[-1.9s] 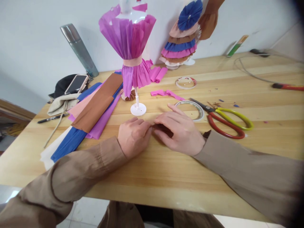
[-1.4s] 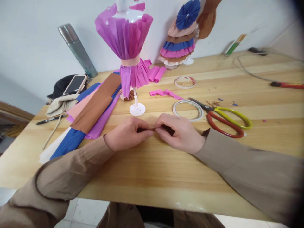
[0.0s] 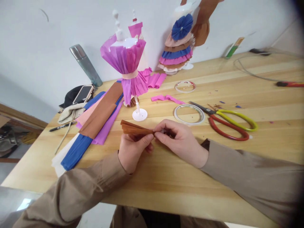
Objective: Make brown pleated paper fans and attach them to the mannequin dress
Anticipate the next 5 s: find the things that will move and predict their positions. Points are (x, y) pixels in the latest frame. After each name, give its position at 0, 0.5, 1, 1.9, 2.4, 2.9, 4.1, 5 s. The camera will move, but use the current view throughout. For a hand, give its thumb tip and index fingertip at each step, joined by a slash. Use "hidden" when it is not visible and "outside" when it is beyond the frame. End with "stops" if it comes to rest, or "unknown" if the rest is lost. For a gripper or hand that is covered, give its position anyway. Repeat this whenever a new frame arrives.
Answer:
brown pleated paper fan: (150, 132) (153, 136) (154, 140) (156, 138) (177, 98) (168, 100) (161, 101) (157, 113)
left hand: (155, 134)/(154, 136) (156, 133)/(150, 140) (156, 139)/(150, 144) (158, 137)/(154, 139) (178, 103)/(174, 109) (165, 99)/(168, 108) (150, 110)/(153, 114) (159, 120)/(155, 120)
right hand: (156, 133)/(157, 136) (160, 131)/(158, 136) (159, 136)/(156, 142) (159, 137)/(161, 138) (179, 106)/(192, 103) (170, 100)/(181, 98) (161, 125)/(173, 132) (160, 120)/(169, 129)

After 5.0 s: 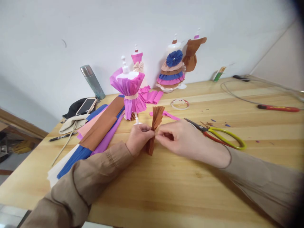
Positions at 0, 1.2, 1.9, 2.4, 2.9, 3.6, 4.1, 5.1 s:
brown pleated paper fan: (154, 129) (155, 131) (156, 131) (157, 130) (160, 129) stops
left hand: (156, 135)/(153, 135) (159, 134)/(155, 134) (162, 133)/(155, 134) (162, 132)/(156, 134) (153, 129)/(155, 133) (157, 129)/(157, 134) (160, 131)/(157, 133) (156, 127)/(157, 134)
right hand: (157, 136)/(165, 144) (158, 134)/(161, 131) (161, 129)/(160, 128) (156, 131)/(160, 130) (156, 134)/(163, 132) (160, 131)/(163, 133) (158, 131)/(160, 129) (159, 130)/(170, 136)

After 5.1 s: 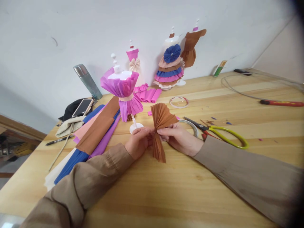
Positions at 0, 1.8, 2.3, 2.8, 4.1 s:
brown pleated paper fan: (159, 130) (157, 101) (140, 73) (127, 71) (125, 72)
left hand: (153, 130)/(155, 136) (139, 127)/(152, 132) (90, 98)/(107, 103) (127, 101)/(125, 100) (125, 100)/(123, 91)
right hand: (157, 132)/(169, 137) (151, 104)/(163, 112) (135, 84)/(140, 86) (123, 89)/(124, 89) (121, 89)/(128, 91)

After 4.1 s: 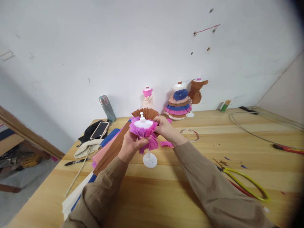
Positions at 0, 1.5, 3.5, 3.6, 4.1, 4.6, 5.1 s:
brown pleated paper fan: (147, 115) (165, 129) (158, 164) (157, 163) (155, 159) (159, 161) (159, 163)
left hand: (149, 140)/(144, 128) (147, 135)/(145, 133) (161, 177)/(165, 179) (162, 176)/(167, 180) (150, 169)/(150, 169) (160, 169)/(160, 170) (164, 168)/(164, 170)
right hand: (144, 129)/(149, 129) (165, 132)/(168, 134) (159, 171)/(157, 169) (159, 172)/(154, 166) (155, 163)/(155, 164) (158, 162)/(159, 164) (156, 160)/(162, 164)

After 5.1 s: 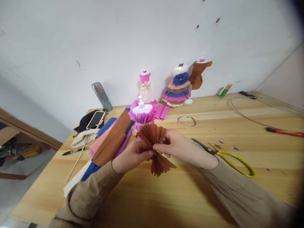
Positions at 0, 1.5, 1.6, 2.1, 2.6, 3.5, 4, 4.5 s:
brown pleated paper fan: (155, 149) (142, 139) (142, 141) (149, 142) (148, 143) (154, 150) stops
left hand: (161, 154)/(161, 156) (155, 154)/(160, 161) (154, 152)/(160, 164) (154, 153)/(154, 165) (156, 153)/(153, 161) (164, 167)/(162, 171) (168, 171)/(161, 168) (169, 168)/(161, 168)
right hand: (153, 147)/(159, 150) (160, 147)/(160, 155) (159, 149)/(159, 158) (157, 154)/(161, 164) (158, 157)/(163, 157) (163, 151)/(163, 155) (174, 137)/(161, 134) (168, 165)/(167, 165)

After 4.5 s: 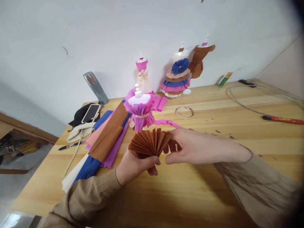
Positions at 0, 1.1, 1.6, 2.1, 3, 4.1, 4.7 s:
brown pleated paper fan: (151, 143) (149, 135) (148, 140) (147, 138) (151, 140) (162, 159) (138, 116)
left hand: (166, 159)/(158, 160) (152, 146)/(153, 148) (157, 148)/(150, 152) (155, 146)/(149, 151) (156, 147)/(152, 149) (165, 167)/(159, 162) (139, 124)/(137, 132)
right hand: (165, 157)/(164, 156) (151, 141)/(154, 140) (149, 149)/(147, 142) unknown

